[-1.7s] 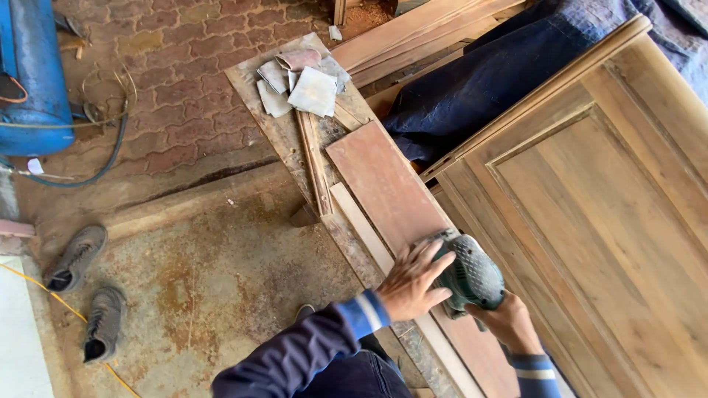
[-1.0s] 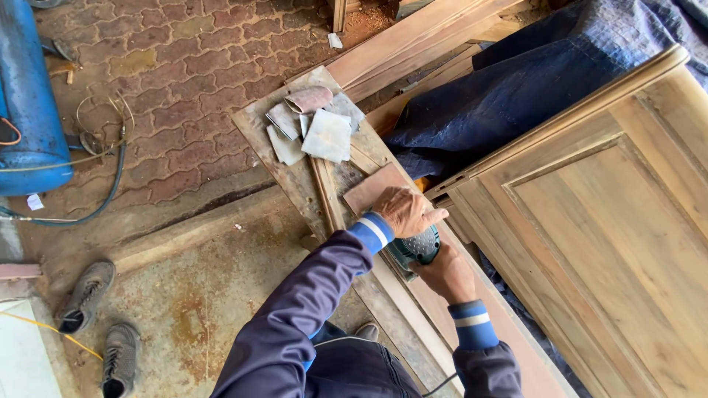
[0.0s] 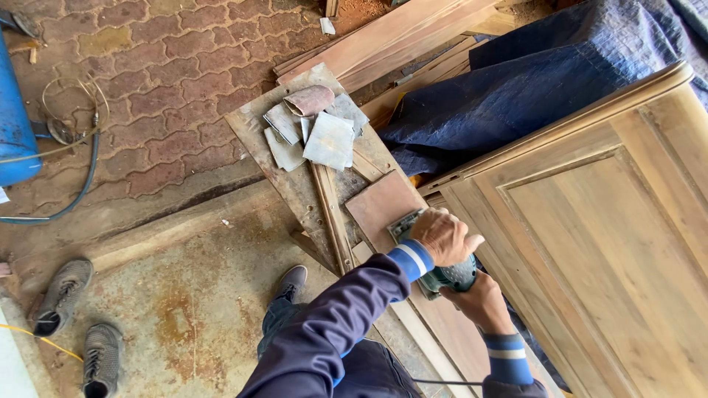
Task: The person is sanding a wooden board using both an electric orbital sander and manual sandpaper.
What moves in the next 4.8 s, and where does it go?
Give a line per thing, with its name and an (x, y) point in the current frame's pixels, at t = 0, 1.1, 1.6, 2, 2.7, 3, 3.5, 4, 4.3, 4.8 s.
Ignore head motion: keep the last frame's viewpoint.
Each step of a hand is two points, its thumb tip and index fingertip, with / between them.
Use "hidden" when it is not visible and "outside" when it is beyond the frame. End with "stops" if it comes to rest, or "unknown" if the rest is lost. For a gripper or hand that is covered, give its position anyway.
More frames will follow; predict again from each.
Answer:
teal electric orbital sander: (442, 263) (411, 179) (476, 265) (495, 292) (425, 199) (400, 175) (371, 208) (403, 219) (414, 233) (376, 253)
left hand: (480, 234)/(450, 241) (436, 135)/(415, 149) (521, 237)/(492, 245) (541, 271)/(511, 275) (453, 155)/(433, 168) (424, 134)/(406, 146) (390, 168)/(371, 182) (431, 181)/(410, 190) (444, 200)/(421, 207) (401, 221)/(377, 233)
right hand: (442, 290)/(454, 285) (412, 202)/(425, 195) (481, 295)/(492, 293) (498, 324)/(510, 325) (428, 224)/(438, 214) (403, 202)/(416, 198) (375, 232)/(391, 218) (402, 244)/(417, 239) (413, 261)/(425, 255) (378, 282)/(397, 267)

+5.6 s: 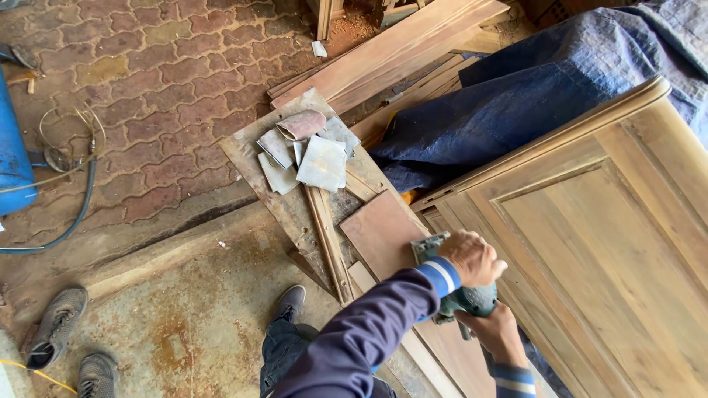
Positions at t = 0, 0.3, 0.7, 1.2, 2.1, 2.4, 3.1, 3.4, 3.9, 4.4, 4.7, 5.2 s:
teal electric orbital sander: (461, 287) (479, 299) (445, 273) (388, 201) (476, 286) (501, 317) (404, 246) (363, 225) (363, 253) (443, 327) (457, 341) (421, 301)
left hand: (503, 258)/(477, 262) (519, 276)/(493, 283) (479, 238)/(455, 251) (415, 163)/(398, 172) (527, 271)/(497, 271) (550, 308)/(520, 303) (433, 213)/(412, 225) (388, 190)/(372, 199) (385, 219)/(365, 229) (483, 306)/(453, 307) (496, 325)/(471, 323) (452, 274)/(427, 283)
right hand: (458, 314)/(469, 316) (477, 328)/(487, 331) (446, 300)/(457, 298) (388, 226)/(401, 225) (468, 315)/(477, 321) (493, 345)/(503, 357) (404, 274)/(420, 266) (364, 252)/(385, 243) (361, 279)/(383, 265) (443, 355)/(458, 345) (456, 372)/(468, 364) (422, 332)/(437, 319)

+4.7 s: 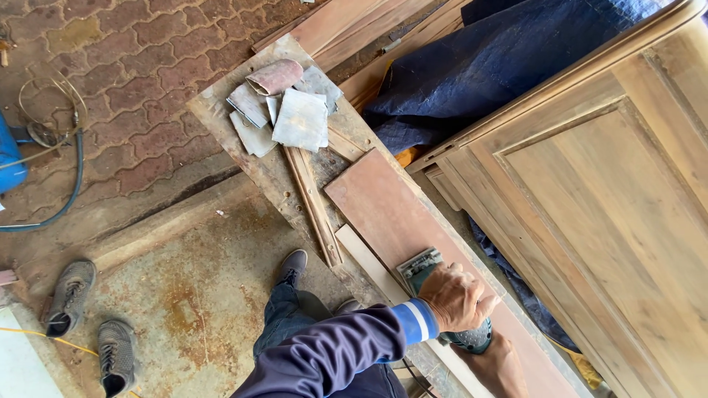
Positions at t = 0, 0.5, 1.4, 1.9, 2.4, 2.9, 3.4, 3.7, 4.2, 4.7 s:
teal electric orbital sander: (454, 314) (415, 273) (364, 195) (465, 267) (483, 285) (420, 223) (374, 171) (381, 187) (453, 260) (505, 310)
left hand: (494, 297)/(468, 296) (446, 244)/(421, 254) (384, 152)/(365, 169) (510, 240)/(484, 241) (532, 266)/(506, 264) (450, 184)/(430, 193) (398, 126)/(378, 139) (407, 144)/(386, 160) (494, 233)/(469, 232) (560, 302)/(529, 297)
right hand: (453, 346)/(467, 337) (417, 305)/(434, 292) (371, 222)/(394, 209) (464, 296)/(477, 295) (481, 315)/(495, 316) (420, 251)/(436, 243) (380, 198)/(398, 193) (389, 216)/(405, 205) (451, 288)/(469, 281) (504, 345)/(518, 338)

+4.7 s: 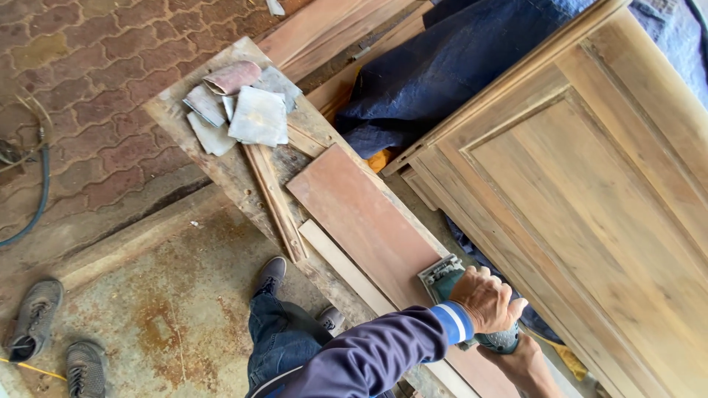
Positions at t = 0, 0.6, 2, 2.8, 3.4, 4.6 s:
teal electric orbital sander: (476, 313) (465, 303) (317, 244) (391, 322) (320, 260) (354, 198)
left hand: (523, 302)/(495, 298) (508, 282)/(482, 283) (332, 206)/(313, 222) (416, 298)/(396, 301) (333, 225)/(317, 236) (377, 155)/(360, 165)
right hand: (479, 349)/(493, 339) (468, 334)/(487, 328) (322, 271)/(345, 256) (394, 352)/(413, 338) (329, 284)/(352, 268) (356, 223)/(375, 218)

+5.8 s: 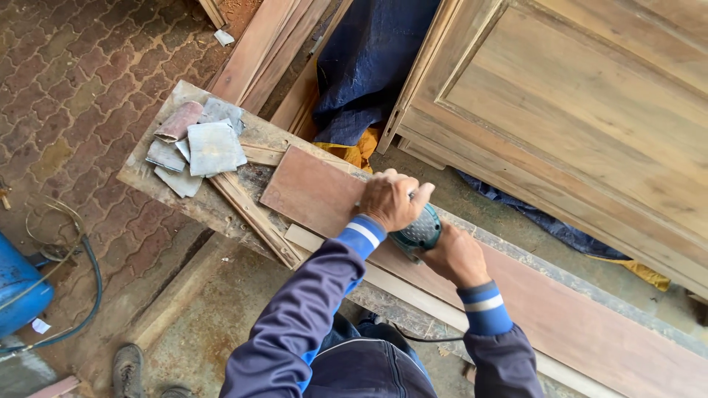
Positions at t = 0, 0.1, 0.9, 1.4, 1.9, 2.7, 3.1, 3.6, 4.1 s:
teal electric orbital sander: (407, 224) (424, 235) (410, 248) (350, 221) (394, 262) (580, 345) (575, 358) (450, 309) (362, 275)
left hand: (428, 183)/(409, 198) (445, 193)/(424, 209) (428, 213)/(410, 226) (347, 187)/(334, 199) (390, 231)/(378, 245) (640, 334)/(606, 343) (634, 358)/(600, 350) (473, 287)/(452, 296) (371, 245)/(356, 255)
right hand: (415, 251)/(433, 234) (430, 262)/(448, 245) (414, 276)/(433, 263) (361, 250)/(369, 236) (407, 290)/(412, 274) (589, 381)/(602, 368) (584, 392)/(596, 377) (457, 333)/(474, 317) (377, 300)/(394, 276)

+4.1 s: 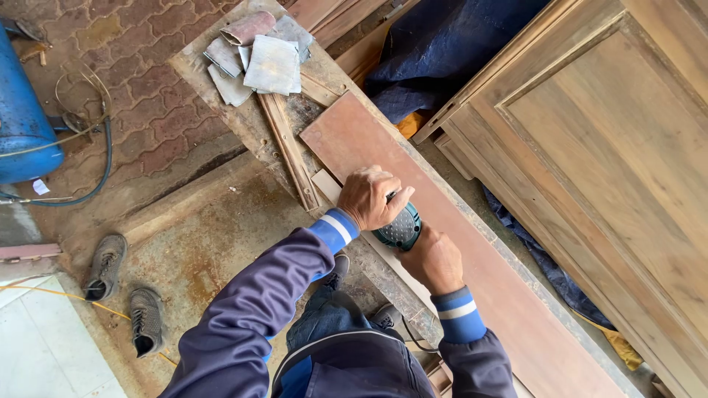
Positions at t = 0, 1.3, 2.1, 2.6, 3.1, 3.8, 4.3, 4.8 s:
teal electric orbital sander: (389, 220) (557, 335) (417, 217) (345, 174) (408, 257) (450, 294) (391, 213) (324, 169)
left hand: (412, 190)/(392, 198) (618, 335)/(588, 323) (443, 180)/(422, 190) (358, 130)/(351, 138) (433, 225)/(407, 233) (484, 275)/(460, 282) (405, 171)/(388, 184) (327, 123)/(318, 135)
right hand: (395, 250)/(417, 234) (552, 367)/(563, 371) (424, 246)/(444, 231) (354, 202)/(377, 181) (408, 283)/(430, 274) (454, 327)/(471, 315) (398, 238)/(419, 223) (339, 195)/(358, 176)

